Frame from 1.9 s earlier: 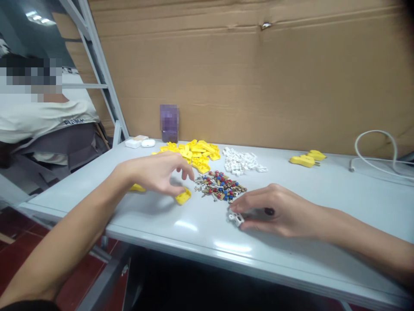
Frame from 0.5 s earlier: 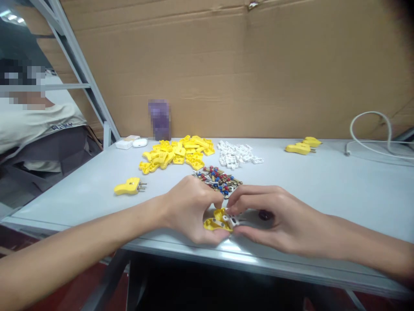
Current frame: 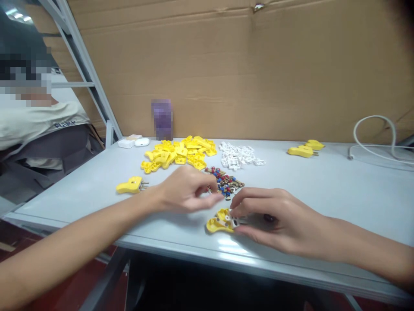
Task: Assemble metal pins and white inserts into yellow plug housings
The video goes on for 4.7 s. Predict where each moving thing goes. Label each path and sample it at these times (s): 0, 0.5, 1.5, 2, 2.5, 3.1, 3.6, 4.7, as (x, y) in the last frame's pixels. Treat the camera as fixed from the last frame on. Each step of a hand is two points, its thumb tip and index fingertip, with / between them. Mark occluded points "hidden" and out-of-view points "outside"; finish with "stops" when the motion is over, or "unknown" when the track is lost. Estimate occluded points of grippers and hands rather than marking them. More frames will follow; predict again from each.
small white plastic clamp: hidden (240, 189) (234, 198) (231, 213) hidden hidden hidden hidden
dark-handled screwdriver: (268, 218) (268, 185) (273, 210) (269, 215) (263, 218) (264, 218) (265, 217) (264, 213)
left hand: (218, 196)/(212, 198) (191, 167)/(192, 174) (234, 200)/(237, 199) (229, 215)/(226, 215) (228, 219)/(222, 220) (228, 216)/(221, 220) (222, 214)/(223, 214) (225, 210)/(225, 213)
right hand: (239, 229)/(232, 223) (248, 191)/(243, 192) (243, 201)/(239, 205) (241, 213)/(242, 216) (243, 229)/(231, 216) (240, 227)/(228, 215) (240, 224)/(227, 213) (238, 219)/(227, 211)

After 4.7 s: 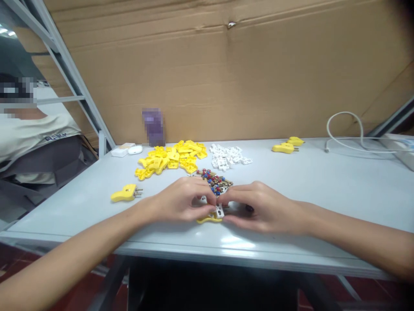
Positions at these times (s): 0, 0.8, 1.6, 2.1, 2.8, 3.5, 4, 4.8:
dark-handled screwdriver: (249, 208) (249, 209) (251, 172) (247, 173) (247, 172) hidden hidden hidden
left hand: (214, 209)/(215, 211) (216, 208)/(216, 207) (182, 165)/(179, 171) (193, 179)/(189, 185) (174, 169)/(186, 159) (168, 168)/(176, 162) (175, 171)/(175, 171) (176, 156)/(177, 161)
right hand: (227, 217)/(217, 210) (226, 217)/(217, 209) (236, 174)/(230, 171) (234, 175)/(232, 175) (234, 175)/(232, 170) (233, 176)/(228, 169) (233, 176)/(227, 170) (235, 175)/(225, 171)

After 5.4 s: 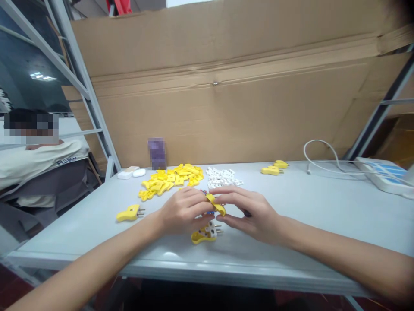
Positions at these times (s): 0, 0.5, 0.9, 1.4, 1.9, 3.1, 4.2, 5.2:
yellow plug housing base: (203, 236) (205, 235) (208, 232) stops
white insert with metal pins: (213, 230) (214, 229) (221, 229) (230, 229) (228, 227) hidden (225, 229) (225, 229)
yellow plug housing cover: (217, 205) (224, 210) (217, 225) (213, 227) stops
left hand: (214, 215)/(213, 214) (202, 250)/(189, 239) (206, 236)/(194, 234) (207, 238)/(193, 233) (206, 237)/(193, 233) (205, 238)/(193, 233) (189, 194)/(189, 198) (211, 204)/(214, 208)
right hand: (220, 217)/(214, 206) (226, 211)/(219, 212) (215, 234)/(211, 221) (220, 237)/(213, 225) (218, 237)/(215, 227) (220, 235)/(217, 229) (237, 235)/(217, 217) (215, 210)/(213, 209)

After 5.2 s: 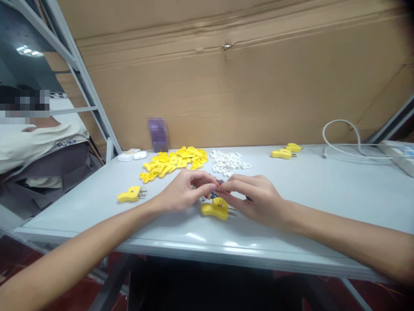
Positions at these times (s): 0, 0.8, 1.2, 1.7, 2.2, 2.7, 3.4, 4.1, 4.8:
small metal screw: (217, 187) (218, 193) (211, 197) (212, 202) hidden hidden hidden hidden hidden
dark-handled screwdriver: hidden hidden hidden hidden hidden hidden (214, 192) (216, 187) (212, 179)
left hand: (216, 187)/(219, 191) (215, 193)/(217, 195) (206, 197)/(207, 201) (201, 201)/(201, 204) (206, 204)/(202, 208) (207, 212)/(213, 210) (213, 215)/(215, 204) (209, 215)/(219, 204) (211, 215)/(213, 206)
right hand: (221, 192)/(218, 192) (224, 193)/(220, 195) (223, 201)/(222, 206) (228, 207)/(225, 212) (229, 211)/(223, 214) (230, 210)/(221, 213) (201, 159)/(232, 164) (204, 155)/(229, 161) (205, 165)/(213, 169)

